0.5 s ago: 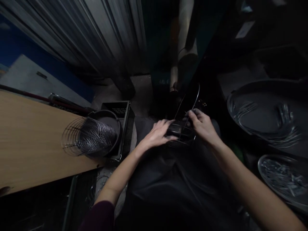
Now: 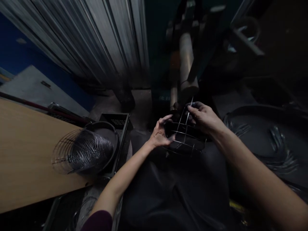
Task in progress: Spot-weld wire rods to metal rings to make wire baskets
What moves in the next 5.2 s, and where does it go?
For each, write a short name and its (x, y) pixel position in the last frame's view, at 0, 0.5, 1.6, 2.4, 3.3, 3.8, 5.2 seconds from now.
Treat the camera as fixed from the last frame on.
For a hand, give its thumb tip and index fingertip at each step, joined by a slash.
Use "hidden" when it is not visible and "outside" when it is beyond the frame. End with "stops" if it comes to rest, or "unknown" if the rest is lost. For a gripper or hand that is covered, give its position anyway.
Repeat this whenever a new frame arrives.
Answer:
round wire basket: (185, 139) (181, 125) (177, 123) (181, 122) (177, 126) (176, 126) (196, 185)
curved wire handle rod: (189, 114) (185, 113) (182, 112) (196, 106) (182, 108) (177, 112) (220, 112)
curved wire handle rod: hidden hidden hidden hidden (196, 100) (182, 108) (229, 113)
left hand: (175, 136)/(169, 116) (174, 125)/(168, 106) (171, 121)/(170, 102) (222, 169)/(229, 159) (166, 123)/(166, 101) (165, 118)/(156, 101) (182, 179)/(183, 147)
right hand: (184, 105)/(189, 107) (176, 97)/(183, 98) (187, 94)/(187, 96) unknown

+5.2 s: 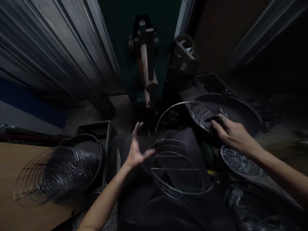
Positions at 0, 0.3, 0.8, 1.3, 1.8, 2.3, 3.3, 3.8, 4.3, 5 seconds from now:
round wire basket: (177, 166) (162, 157) (164, 152) (162, 151) (162, 151) (161, 136) (157, 116) (152, 117) (152, 117) (157, 121)
curved wire handle rod: (182, 103) (164, 125) (161, 113) (167, 117) (171, 116) (161, 106) (159, 107) (159, 102) (156, 101) (163, 104)
curved wire handle rod: (185, 103) (165, 125) (164, 115) (168, 118) (172, 117) (161, 106) (160, 103) (159, 102) (155, 100) (162, 102)
left hand: (161, 159)/(157, 134) (159, 148)/(164, 147) (158, 134)/(162, 137) (169, 143)/(165, 139) (157, 170)/(160, 156) (154, 138)/(150, 120) (149, 117)/(142, 103) (147, 118)/(138, 105) (144, 117)/(137, 109) (148, 126)/(142, 106)
right hand: (207, 122)/(205, 120) (167, 116)/(165, 117) (164, 114)/(160, 110) (164, 129)/(166, 134) (162, 145)/(165, 149) (153, 114)/(158, 114) (151, 97)/(158, 98) (154, 89)/(161, 94) (148, 93)/(154, 94) unknown

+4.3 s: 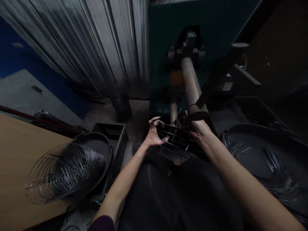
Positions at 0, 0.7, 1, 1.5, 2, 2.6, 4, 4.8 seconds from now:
round wire basket: (177, 139) (183, 146) (197, 160) (201, 207) (187, 221) (198, 229) (196, 217) (172, 196)
curved wire handle rod: (185, 121) (196, 127) (213, 142) (211, 167) (185, 148) (182, 130) (182, 130) (190, 132)
curved wire handle rod: (189, 122) (198, 127) (214, 144) (211, 169) (185, 149) (182, 132) (182, 132) (192, 132)
left hand: (169, 137)/(163, 126) (172, 150)/(169, 125) (186, 151)/(188, 150) (188, 167)/(183, 172) (171, 150)/(176, 142) (172, 133)/(171, 129) (169, 131)/(166, 134) (140, 172)/(147, 180)

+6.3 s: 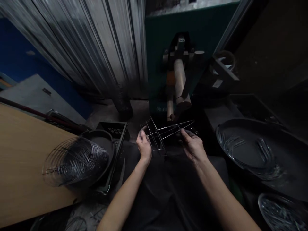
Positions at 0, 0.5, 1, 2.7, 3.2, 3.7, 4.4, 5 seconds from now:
round wire basket: (153, 135) (154, 135) (153, 135) (163, 157) (158, 157) (155, 141) (152, 135) (151, 134)
curved wire handle rod: (176, 125) (175, 123) (174, 123) (183, 127) (180, 144) (181, 132) (174, 126) (170, 125)
curved wire handle rod: (177, 131) (176, 129) (175, 128) (186, 131) (181, 150) (182, 138) (175, 131) (171, 130)
right hand: (180, 128)/(182, 131) (177, 127)/(180, 128) (175, 125)/(179, 127) (186, 183)/(177, 177) (271, 214)/(287, 227) unknown

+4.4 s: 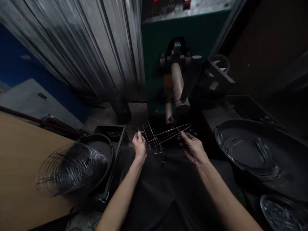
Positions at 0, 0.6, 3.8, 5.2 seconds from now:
round wire basket: hidden hidden (107, 150) (190, 177)
left hand: (140, 130)/(143, 134) (138, 128)/(143, 132) (69, 153)/(82, 156) (234, 174)/(237, 162)

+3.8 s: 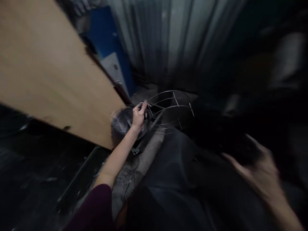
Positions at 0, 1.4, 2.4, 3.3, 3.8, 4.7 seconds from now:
round wire basket: (169, 110) (258, 164) (236, 156) (250, 125) (246, 126) (241, 129)
curved wire handle rod: hidden hidden (248, 140) (253, 124) (248, 128) (251, 122)
left hand: (146, 101)/(149, 108) outside (219, 151)/(222, 131) (231, 127)/(234, 104) (232, 124)/(236, 98) (203, 144)/(203, 132)

